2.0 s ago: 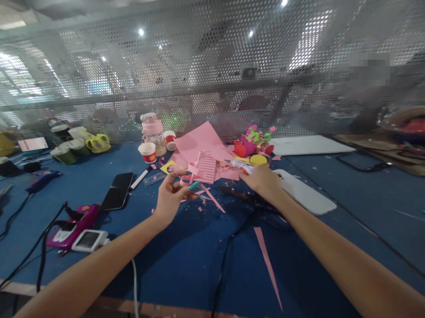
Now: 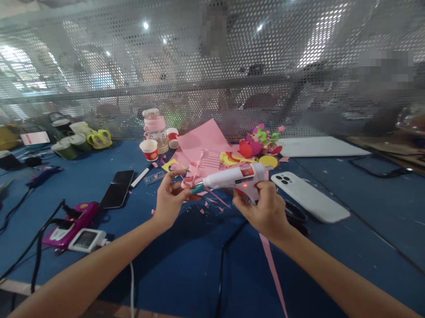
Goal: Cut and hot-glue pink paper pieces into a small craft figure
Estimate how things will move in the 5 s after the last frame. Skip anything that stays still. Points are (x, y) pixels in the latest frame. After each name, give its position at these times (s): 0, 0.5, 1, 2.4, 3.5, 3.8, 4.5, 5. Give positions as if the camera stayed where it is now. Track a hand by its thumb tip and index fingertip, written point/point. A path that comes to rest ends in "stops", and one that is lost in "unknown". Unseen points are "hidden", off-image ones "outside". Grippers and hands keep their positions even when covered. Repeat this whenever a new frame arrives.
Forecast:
white hot glue gun: (242, 178) (242, 178) (244, 178) (260, 167) (265, 174) stops
narrow pink paper strip: (216, 198) (217, 200) (217, 202) (217, 200) (213, 201) (223, 208) stops
right hand: (237, 189)/(248, 191) (239, 187)/(248, 192) (240, 188)/(249, 192) (257, 171)/(269, 173) (206, 184)/(213, 191) (205, 187)/(214, 193) stops

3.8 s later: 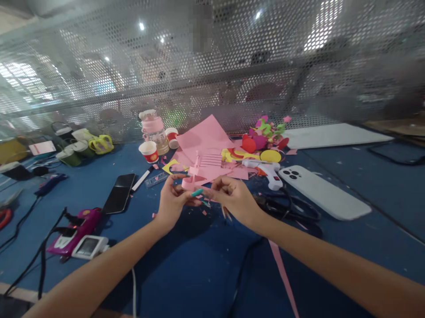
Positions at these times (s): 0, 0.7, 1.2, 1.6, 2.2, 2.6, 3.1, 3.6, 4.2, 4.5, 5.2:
pink looped paper craft figure: (194, 177) (194, 179) (193, 179) (193, 179) (192, 179) (192, 179) (191, 179) (192, 179) (204, 182) (206, 184) (197, 179)
left hand: (199, 190)/(185, 178) (200, 193)/(186, 180) (200, 194)/(187, 180) (200, 193)/(187, 180) (202, 194)/(187, 181) (202, 194)/(187, 181) (201, 192)/(187, 180) (201, 192)/(187, 181) (204, 201)/(190, 184) (208, 204)/(191, 185) (202, 194)/(186, 182)
right hand: (203, 189)/(215, 194) (202, 190)/(215, 193) (202, 189)/(216, 194) (202, 191)/(216, 195) (202, 188)/(216, 195) (202, 187)/(215, 195) (202, 191)/(215, 196) (203, 190)/(216, 196) (203, 193)/(214, 185) (200, 194)/(213, 186) (211, 185)/(218, 182)

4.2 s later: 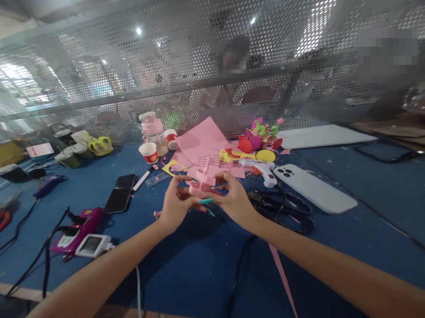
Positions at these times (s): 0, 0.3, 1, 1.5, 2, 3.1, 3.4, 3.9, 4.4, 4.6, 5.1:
pink looped paper craft figure: (203, 180) (205, 182) (197, 178) (194, 177) (213, 187) (214, 189) (213, 192) (212, 194) (211, 196) (211, 196) (213, 193)
narrow pink paper strip: hidden hidden hidden (218, 192) (224, 212) (230, 213) (232, 226) (236, 228) (234, 232) stops
left hand: (204, 197)/(190, 182) (208, 200)/(192, 183) (202, 191)/(186, 180) (202, 190)/(185, 184) (210, 198)/(202, 192) (209, 204)/(208, 198) (212, 203)/(212, 203) (215, 209)/(215, 207) (214, 209)/(211, 216) (215, 210)/(212, 215) (210, 204)/(210, 204)
right hand: (202, 190)/(213, 183) (200, 191)/(212, 184) (210, 183)/(217, 180) (224, 170)/(228, 173) (215, 177)/(220, 182) (216, 175)/(218, 184) (213, 178)/(215, 189) (209, 181)/(212, 188) (206, 186)/(204, 190) (205, 187)/(203, 190) (210, 182)/(211, 189)

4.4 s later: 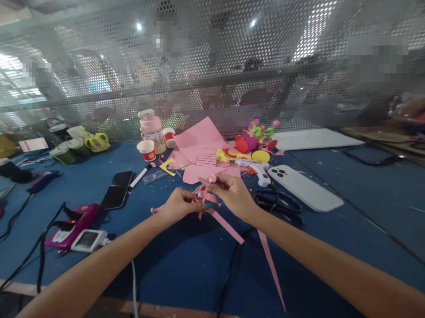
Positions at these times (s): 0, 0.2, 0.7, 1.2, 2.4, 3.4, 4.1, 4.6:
pink looped paper craft figure: (207, 193) (208, 193) (209, 191) (210, 190) (184, 169) (193, 177) (196, 178) (197, 177)
narrow pink paper strip: (228, 227) (230, 229) (229, 226) (229, 222) (190, 193) stops
left hand: (210, 206)/(206, 213) (210, 207)/(208, 212) (206, 201)/(206, 201) (201, 195)/(204, 197) (191, 182)/(179, 175) (197, 190)/(183, 171) (199, 191)/(186, 176) (202, 193)/(196, 184)
right hand: (203, 183)/(201, 187) (202, 185)/(200, 187) (206, 179)/(207, 186) (208, 177)/(210, 184) (206, 197)/(199, 170) (199, 191)/(201, 181) (201, 188)/(206, 181) (201, 188)/(207, 180)

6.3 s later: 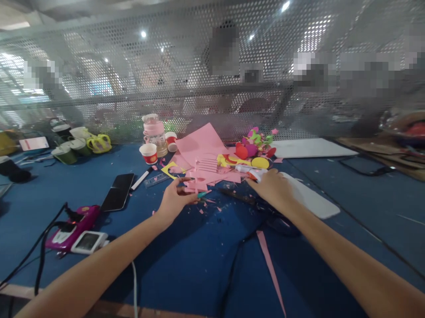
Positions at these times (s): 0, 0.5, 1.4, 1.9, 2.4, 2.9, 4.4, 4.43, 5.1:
white hot glue gun: (254, 173) (266, 155) (239, 173) (261, 160) (235, 174) (253, 163) (230, 178) stops
pink looped paper craft figure: (197, 181) (194, 178) (192, 178) (190, 176) (189, 176) (181, 177) (189, 175) stops
left hand: (201, 194)/(192, 180) (199, 191)/(189, 178) (196, 191)/(184, 173) (195, 189)/(184, 172) (193, 188)/(184, 173) (194, 186)/(192, 184) (199, 191)/(195, 196) stops
right hand: (247, 179)/(267, 173) (256, 165)/(265, 165) (237, 182)/(247, 180) (254, 169)/(268, 169) (230, 185)/(243, 184) (240, 173)/(255, 176) (233, 188)/(237, 189) stops

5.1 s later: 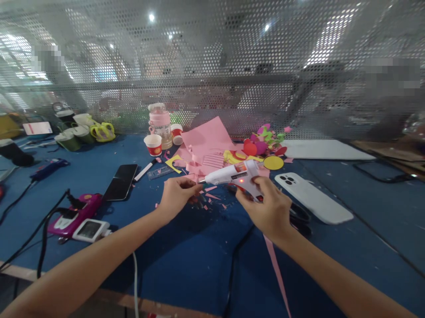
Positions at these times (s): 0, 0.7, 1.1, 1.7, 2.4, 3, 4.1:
white hot glue gun: (239, 174) (262, 160) (263, 172) hidden hidden (278, 175) (278, 175)
pink looped paper craft figure: (194, 169) (194, 169) (197, 170) (207, 175) (219, 164) (216, 168) (209, 173)
left hand: (204, 186)/(199, 191) (203, 186)/(198, 193) (204, 185)/(200, 192) (215, 198)/(205, 203) (192, 173)/(194, 174) (194, 173)/(190, 175) (200, 180)/(199, 185)
right hand: (243, 185)/(248, 188) (256, 172)/(266, 167) (260, 178)/(276, 175) (214, 160)/(210, 163) (222, 149)/(218, 149) (216, 153)/(218, 154) (207, 155)/(217, 155)

